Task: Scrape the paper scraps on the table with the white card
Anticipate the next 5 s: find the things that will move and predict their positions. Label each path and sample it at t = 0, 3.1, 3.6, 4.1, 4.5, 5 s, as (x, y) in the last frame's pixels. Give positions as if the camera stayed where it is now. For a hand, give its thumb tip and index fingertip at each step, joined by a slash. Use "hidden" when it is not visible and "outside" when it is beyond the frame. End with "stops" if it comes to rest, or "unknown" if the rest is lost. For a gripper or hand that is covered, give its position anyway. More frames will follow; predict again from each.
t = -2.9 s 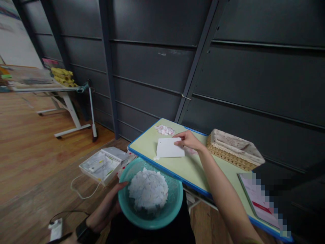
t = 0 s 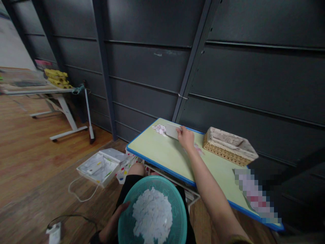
white card: (172, 132) (173, 134) (167, 139) (167, 141) (156, 155) (177, 128)
teal plastic basket: (152, 213) hidden (146, 188) (146, 188) (147, 189) (151, 207)
small white paper scraps: hidden (165, 142) (162, 144) (159, 149) hidden hidden
right hand: (178, 130)/(180, 129) (179, 133)/(180, 134) (173, 140)/(177, 139) (172, 141)/(177, 140) (164, 151)/(167, 148) (186, 128)/(186, 127)

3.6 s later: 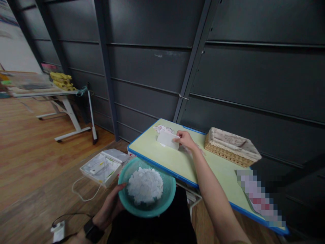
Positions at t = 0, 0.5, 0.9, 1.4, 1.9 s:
white card: (168, 140) (167, 141) (156, 155) (178, 128) (178, 129)
teal plastic basket: (147, 188) (147, 188) (148, 189) (152, 207) (152, 211)
left hand: (129, 185)/(132, 179) (128, 184)/(132, 178) (127, 183)/(132, 177) (131, 191)/(138, 189) (131, 197)/(136, 199)
right hand: (174, 140)/(178, 139) (173, 141)/(178, 140) (165, 151)/(168, 148) (187, 128)/(187, 127) (184, 128)/(184, 127)

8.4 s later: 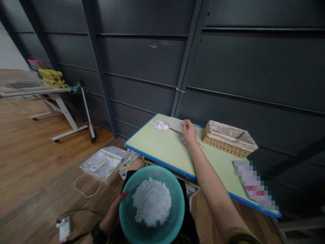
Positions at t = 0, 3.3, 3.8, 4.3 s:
white card: (176, 125) (167, 129) (169, 131) (178, 126)
right hand: (183, 123)/(183, 122) (175, 122)/(174, 123) (176, 124)/(175, 124) (186, 121)/(185, 121)

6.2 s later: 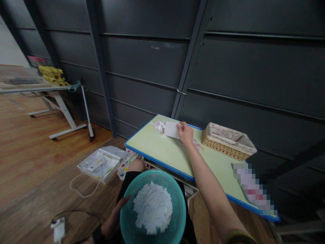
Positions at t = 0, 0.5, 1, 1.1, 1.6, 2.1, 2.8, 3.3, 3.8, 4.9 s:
white card: (172, 130) (174, 130) (172, 130) (172, 130) (169, 134) (164, 139) (176, 125) (173, 128) (173, 129) (175, 130)
teal plastic basket: hidden hidden hidden (153, 209) (151, 201) (147, 187) (146, 192) (154, 209) stops
small white paper scraps: (163, 136) (163, 136) (162, 136) (162, 137) (159, 140) (155, 146) hidden hidden hidden (165, 134)
right hand: (180, 125)/(179, 124) (181, 125)/(181, 124) (179, 125)/(179, 124) (179, 125)/(179, 124) (175, 130)/(176, 131) (169, 135)/(172, 135) (183, 122)/(184, 123) (180, 125)/(180, 124) stops

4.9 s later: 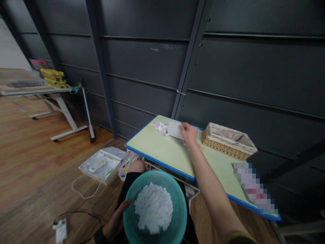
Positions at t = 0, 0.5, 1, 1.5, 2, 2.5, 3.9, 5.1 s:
small white paper scraps: (165, 134) (167, 135) (164, 135) (165, 135) (165, 135) (164, 136) (164, 139) (168, 142)
left hand: (132, 199)/(141, 191) (132, 199)/(143, 193) (132, 200)/(142, 195) (132, 199)/(142, 193) (133, 200)/(141, 198) stops

